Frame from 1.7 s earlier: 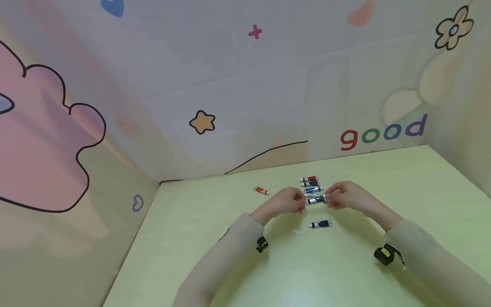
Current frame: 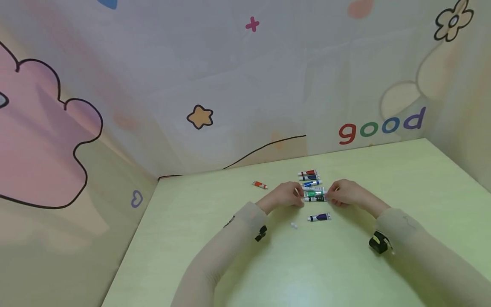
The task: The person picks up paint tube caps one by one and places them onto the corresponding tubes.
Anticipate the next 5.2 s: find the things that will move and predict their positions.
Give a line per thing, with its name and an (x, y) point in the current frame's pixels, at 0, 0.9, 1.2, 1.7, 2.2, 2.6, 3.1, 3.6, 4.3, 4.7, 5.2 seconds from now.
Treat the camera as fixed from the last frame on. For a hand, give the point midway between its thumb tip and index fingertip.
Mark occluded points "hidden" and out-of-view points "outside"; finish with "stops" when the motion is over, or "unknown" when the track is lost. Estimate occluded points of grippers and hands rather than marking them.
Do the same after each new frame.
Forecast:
purple paint tube: (319, 217) (319, 217) (318, 217) (316, 219) (317, 219) (319, 203) (320, 181) (306, 186) (298, 196) (298, 196) (301, 200)
small white cap: (292, 224) (292, 224) (292, 224) (292, 224) (292, 224) (279, 200) (268, 180) (272, 189) (281, 196) (281, 196) (284, 200)
left hand: (302, 197) (279, 198) (289, 214) (294, 221) (292, 218) (280, 197) (270, 180) (275, 186) (283, 193) (285, 194) (285, 197)
right hand: (324, 195) (322, 209) (320, 213) (317, 216) (319, 217) (319, 204) (316, 183) (311, 190) (303, 198) stops

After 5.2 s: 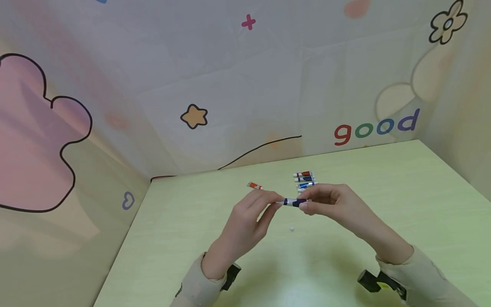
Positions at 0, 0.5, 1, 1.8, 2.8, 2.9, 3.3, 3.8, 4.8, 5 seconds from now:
purple paint tube: (297, 202) (298, 197) (294, 203) (295, 206) (293, 204) (293, 204) (295, 203) (296, 203) (293, 212) (295, 213)
small white cap: (280, 202) (280, 196) (278, 204) (279, 205) (278, 206) (278, 207) (279, 207) (281, 207) (279, 212) (280, 212)
left hand: (281, 200) (279, 195) (279, 207) (284, 207) (279, 206) (281, 207) (282, 207) (285, 207) (282, 213) (284, 213)
right hand: (300, 200) (303, 198) (298, 202) (300, 204) (297, 201) (297, 202) (297, 200) (297, 198) (297, 207) (298, 210)

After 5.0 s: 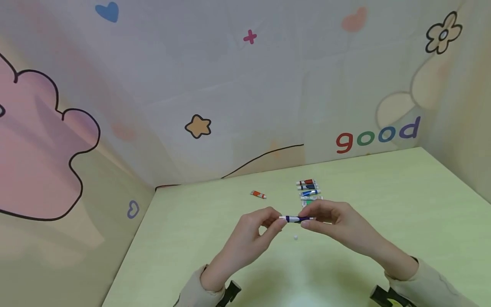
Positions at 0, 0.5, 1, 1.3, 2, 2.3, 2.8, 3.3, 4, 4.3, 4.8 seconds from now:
purple paint tube: (298, 219) (305, 221) (310, 218) (318, 216) (319, 219) (318, 220) (318, 218) stops
small white cap: (282, 218) (291, 220) (296, 215) (303, 213) (307, 216) (307, 218) (307, 217) (308, 216) stops
left hand: (286, 219) (292, 220) (298, 214) (303, 211) (305, 213) (304, 214) (305, 213) (306, 213) (304, 212) (298, 210) (262, 192)
right hand: (301, 216) (307, 214) (314, 209) (318, 208) (320, 214) (320, 216) (320, 212) (321, 210) (322, 209) (324, 209) (329, 214)

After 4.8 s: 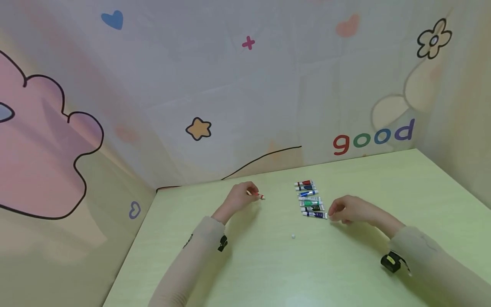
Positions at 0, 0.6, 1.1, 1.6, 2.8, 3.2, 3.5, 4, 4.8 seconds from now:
orange paint tube: (257, 195) (257, 195) (259, 196) (255, 200) (248, 215) (247, 200) (253, 199) (265, 203) (270, 207)
small white cap: (293, 236) (293, 236) (293, 236) (293, 236) (292, 236) (292, 207) (295, 191) (287, 197) (285, 199)
left hand: (261, 192) (261, 192) (262, 195) (259, 200) (254, 212) (253, 198) (257, 198) (265, 203) (269, 206)
right hand: (326, 214) (317, 220) (311, 220) (299, 223) (290, 233) (291, 206) (294, 193) (288, 197) (288, 200)

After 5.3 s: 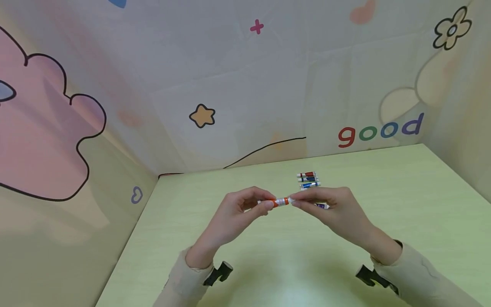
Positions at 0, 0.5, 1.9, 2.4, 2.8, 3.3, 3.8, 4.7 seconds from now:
orange paint tube: (278, 202) (281, 205) (288, 211) (292, 213) (294, 214) (302, 211) (314, 205) (316, 211)
small white cap: (291, 200) (295, 203) (303, 209) (306, 213) (308, 214) (318, 210) (327, 207) (326, 211)
left hand: (275, 201) (279, 202) (286, 208) (290, 210) (293, 212) (298, 209) (305, 201) (308, 207)
right hand: (294, 200) (295, 203) (305, 209) (304, 213) (306, 215) (313, 209) (326, 205) (325, 211)

